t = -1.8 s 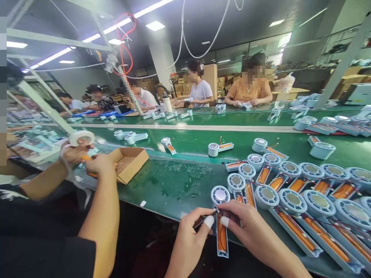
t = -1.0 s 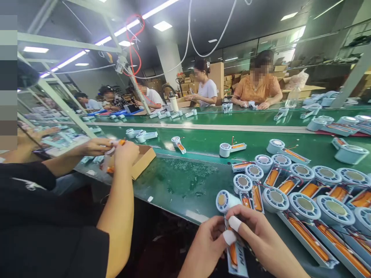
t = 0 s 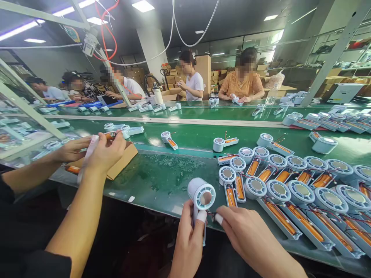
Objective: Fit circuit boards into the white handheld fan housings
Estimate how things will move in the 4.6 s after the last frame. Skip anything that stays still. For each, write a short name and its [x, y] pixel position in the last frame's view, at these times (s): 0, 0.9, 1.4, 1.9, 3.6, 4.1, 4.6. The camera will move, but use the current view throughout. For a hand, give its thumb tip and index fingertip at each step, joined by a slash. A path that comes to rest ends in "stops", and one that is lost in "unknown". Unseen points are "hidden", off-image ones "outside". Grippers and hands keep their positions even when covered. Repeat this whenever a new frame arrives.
white handheld fan housing: [201, 207] [214, 212] [206, 206] [206, 201] [211, 178] [210, 182] [210, 182]
narrow black circuit board: [219, 219] [230, 242] [223, 229] [215, 231] [210, 189] [209, 192] [209, 192]
left hand: [201, 211]/[196, 199] [218, 218]/[211, 201] [207, 207]/[204, 200] [208, 210]/[199, 200] [215, 196]/[208, 176] [234, 220]/[239, 204] [232, 224]/[231, 208]
right hand: [221, 218]/[219, 226] [222, 213]/[229, 250] [221, 232]/[216, 210] [218, 235]/[211, 203] outside outside unknown

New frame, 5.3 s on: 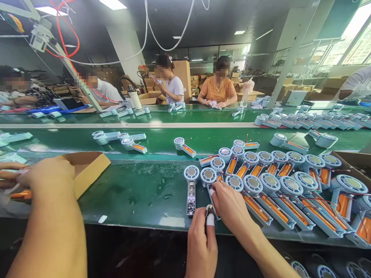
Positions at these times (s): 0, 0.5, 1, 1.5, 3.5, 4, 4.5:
white handheld fan housing: [211, 189] [214, 217] [215, 215] [216, 215] [220, 212] [218, 218] [216, 218]
narrow black circuit board: [209, 213] [210, 224] [209, 218] [208, 219] [198, 215] [196, 224] hidden
left hand: [208, 219]/[209, 210] [213, 222]/[213, 215] [211, 214]/[215, 209] [211, 215]/[214, 209] [213, 211]/[214, 217] [199, 175]/[192, 166] unknown
right hand: [217, 191]/[212, 193] [216, 202]/[209, 199] [216, 200]/[210, 196] [218, 197]/[212, 196] [230, 219]/[214, 209] [219, 218]/[209, 219] [219, 220]/[208, 223]

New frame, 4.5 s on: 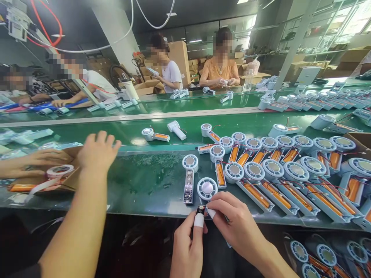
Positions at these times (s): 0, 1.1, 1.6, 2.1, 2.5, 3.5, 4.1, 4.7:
white handheld fan housing: [214, 206] [215, 209] [214, 208] [213, 208] [209, 203] [204, 209] stops
narrow black circuit board: hidden [205, 214] [208, 212] [201, 212] [193, 216] [191, 212] stops
right hand: [216, 208]/[205, 211] [211, 211]/[205, 213] [211, 212]/[204, 217] [208, 208]/[202, 211] [229, 204]/[222, 190] [202, 205]/[196, 204] [205, 213]/[193, 215] [207, 200]/[197, 199]

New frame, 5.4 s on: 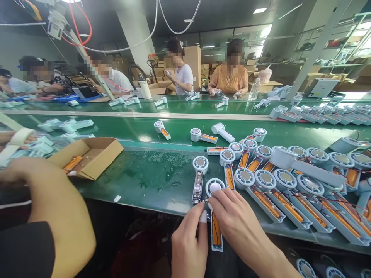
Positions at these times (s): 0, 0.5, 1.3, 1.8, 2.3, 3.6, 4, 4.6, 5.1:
white handheld fan housing: [216, 210] [215, 210] [216, 210] [218, 216] [215, 203] [220, 195] stops
narrow black circuit board: [203, 209] [197, 214] [235, 234] [244, 237] [234, 209] [204, 206] [206, 208] [209, 204] [212, 202]
left hand: [199, 216]/[206, 205] [201, 215]/[207, 206] [199, 217]/[209, 209] [224, 218]/[223, 206] [213, 207]/[216, 197] [206, 206]/[211, 195] [205, 209]/[209, 193] [203, 209]/[211, 195] [208, 206]/[220, 195]
right hand: [217, 205]/[211, 209] [214, 203]/[206, 204] [217, 209]/[213, 206] [231, 211]/[223, 217] [227, 209]/[219, 190] [223, 196]/[218, 195] [222, 194]/[217, 195] [219, 198]/[211, 201] [218, 201]/[213, 204]

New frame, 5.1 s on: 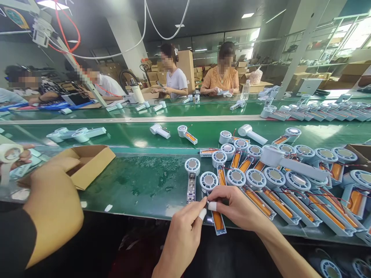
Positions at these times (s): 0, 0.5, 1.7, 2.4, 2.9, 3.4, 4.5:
white handheld fan housing: [192, 178] [192, 178] [192, 178] [192, 178] [192, 178] [192, 178] [182, 181]
white handheld fan housing: [213, 199] [213, 200] [207, 206] [211, 213] [212, 210] [212, 201] [202, 182]
narrow black circuit board: [191, 189] [191, 189] [191, 189] [191, 189] [191, 189] [191, 189] [181, 192]
narrow black circuit board: [203, 205] [204, 205] [236, 209] [225, 229] [224, 223] [228, 221] [205, 190]
left hand: [199, 210]/[211, 198] [201, 209]/[211, 197] [203, 213]/[199, 200] [199, 209]/[209, 200] [207, 217]/[202, 205] [208, 213]/[205, 199] [184, 201]/[182, 187]
right hand: [209, 204]/[204, 207] [209, 199]/[206, 204] [228, 210]/[221, 204] [212, 229]/[235, 256] [219, 224]/[219, 236] [227, 226]/[222, 201] [215, 202]/[207, 185]

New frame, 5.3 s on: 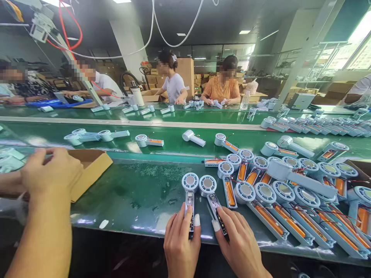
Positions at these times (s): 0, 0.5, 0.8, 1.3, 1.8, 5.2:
right hand: [221, 226]/[217, 211] [221, 224]/[215, 204] [220, 224]/[214, 204] [221, 223]/[213, 204] [220, 223]/[213, 204] [207, 220]/[206, 206]

